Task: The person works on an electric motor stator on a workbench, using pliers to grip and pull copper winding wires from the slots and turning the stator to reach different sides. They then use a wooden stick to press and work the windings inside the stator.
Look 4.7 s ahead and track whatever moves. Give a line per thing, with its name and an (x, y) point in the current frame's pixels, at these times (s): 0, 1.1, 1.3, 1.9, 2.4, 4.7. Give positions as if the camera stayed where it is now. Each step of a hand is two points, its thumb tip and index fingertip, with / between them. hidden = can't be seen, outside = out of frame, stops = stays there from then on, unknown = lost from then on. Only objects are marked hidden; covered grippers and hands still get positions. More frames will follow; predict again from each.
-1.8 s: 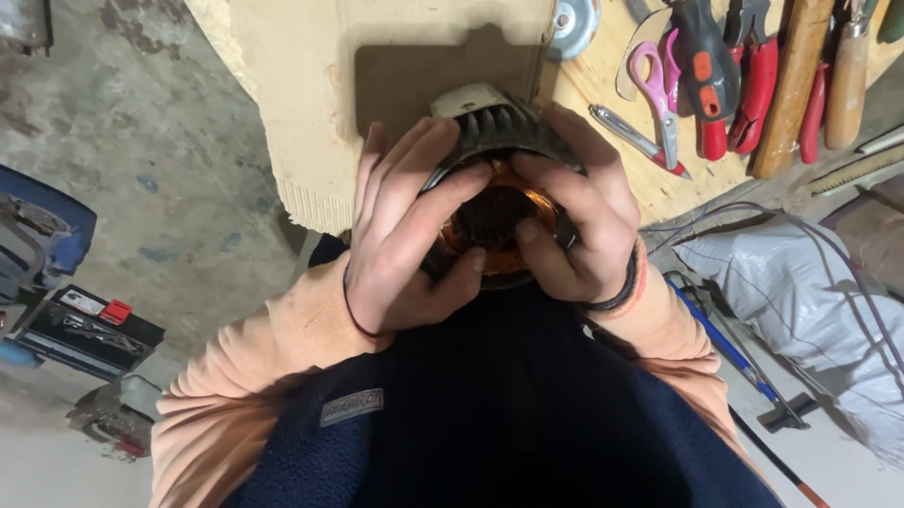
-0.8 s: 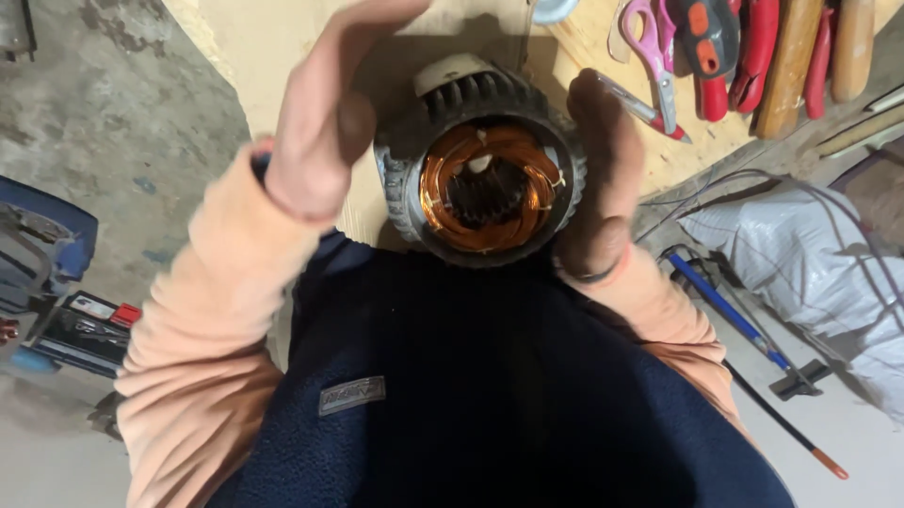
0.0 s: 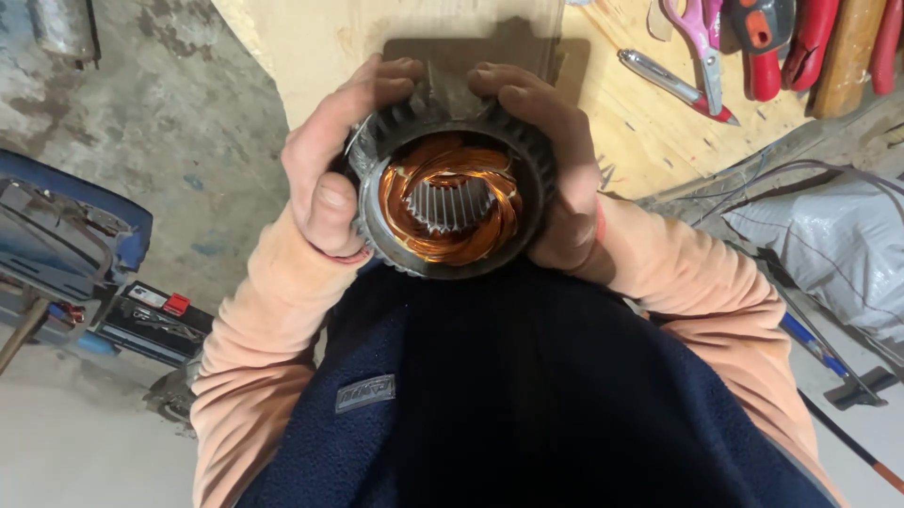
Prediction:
motor stator with copper windings: (449, 181) (462, 151) (463, 142) (498, 103) (531, 64) (517, 102)
torn cardboard sheet: (388, 56) (388, 56) (388, 56) (415, 133) (452, 154) (452, 154)
left hand: (328, 184)/(396, 80) (219, 113)/(179, 72) (286, 126)/(268, 96) (470, 223)/(492, 217) (398, 229)/(413, 136) (476, 243)/(424, 44)
right hand: (592, 219)/(516, 92) (593, 201)/(579, 81) (574, 199)/(569, 79) unknown

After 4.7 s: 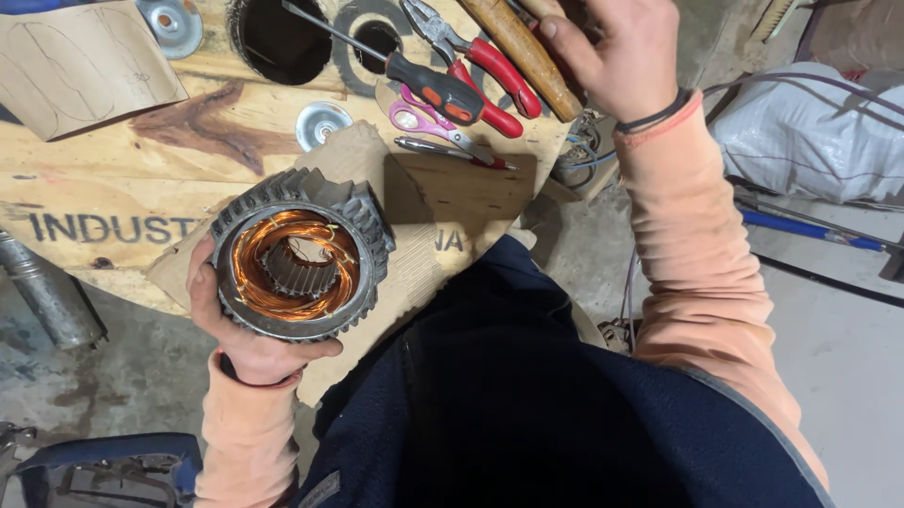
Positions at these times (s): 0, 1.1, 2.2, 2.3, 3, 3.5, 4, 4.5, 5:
motor stator with copper windings: (299, 257) (304, 264) (284, 264) (296, 264) (306, 264) (299, 266) (292, 270) (281, 277) (270, 289)
red-handled needle-nose pliers: hidden (582, 67) (464, 264) (442, 271) (403, 275) (398, 275) (402, 268) (393, 284) (392, 296)
tool with pale wooden handle: (548, 14) (531, 31) stops
left hand: (342, 353)/(198, 279) (346, 354)/(208, 281) (279, 318)/(281, 318) (278, 318)/(284, 317) (286, 315)/(294, 308) (281, 319)/(289, 314) (274, 322)/(279, 321) (270, 331)/(277, 334) (271, 343)/(283, 343)
right hand: (556, 25)/outside (600, 108)/(610, 38) (489, 277)/(439, 240) (484, 273)/(434, 238) (468, 254)/(417, 229) (456, 256)/(411, 228) (463, 258)/(422, 232) (422, 266)/(414, 250) (433, 279)/(415, 262)

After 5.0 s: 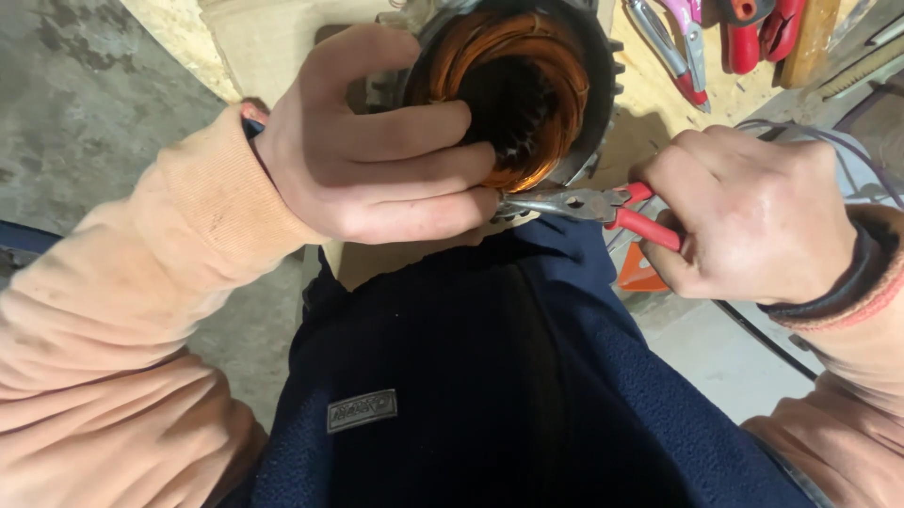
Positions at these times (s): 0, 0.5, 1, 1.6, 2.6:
motor stator with copper windings: (497, 99) (505, 95) (528, 107) (551, 118) (577, 127)
red-handled needle-nose pliers: (596, 206) (592, 196) (591, 200) (614, 222) (646, 243)
left hand: (437, 176)/(460, 186) (461, 202)/(476, 184) (500, 157)/(542, 155) (507, 197)/(541, 184) (554, 211)/(565, 195)
right hand: (649, 216)/(660, 183) (644, 207)/(661, 177) (635, 209)/(655, 179) (660, 246)/(686, 222) (626, 256)/(616, 230)

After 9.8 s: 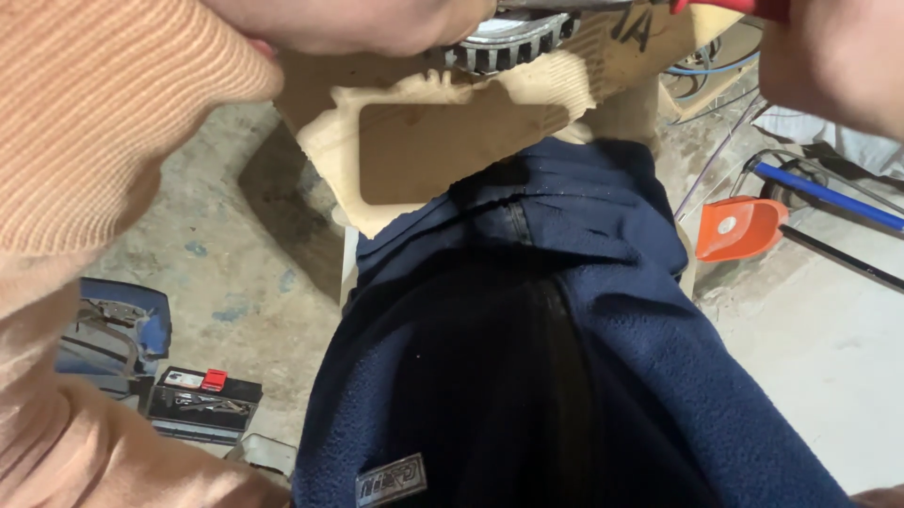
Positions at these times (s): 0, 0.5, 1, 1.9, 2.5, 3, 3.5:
red-handled needle-nose pliers: (657, 6) outside outside (768, 94) (711, 101) (580, 171) (755, 103)

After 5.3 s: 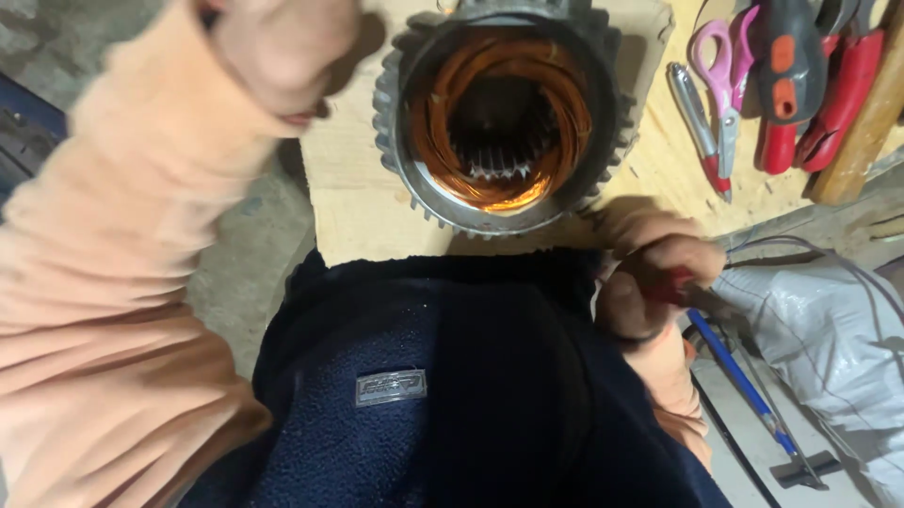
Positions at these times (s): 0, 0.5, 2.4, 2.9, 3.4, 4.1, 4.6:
motor stator with copper windings: (501, 116) (422, 64) (500, 58) (515, 62) (497, 64) (481, 113) (484, 110)
red-handled needle-nose pliers: (689, 292) (603, 215) hidden hidden (572, 164) (523, 206) (528, 293)
left hand: (421, 150)/(504, 22) outside (385, 69)/(423, 66) (395, 65)/(436, 59) (401, 81)/(457, 83) (430, 203)/(489, 164) (437, 202)/(493, 172)
right hand: (600, 273)/(637, 250) (534, 225)/(554, 189) unknown

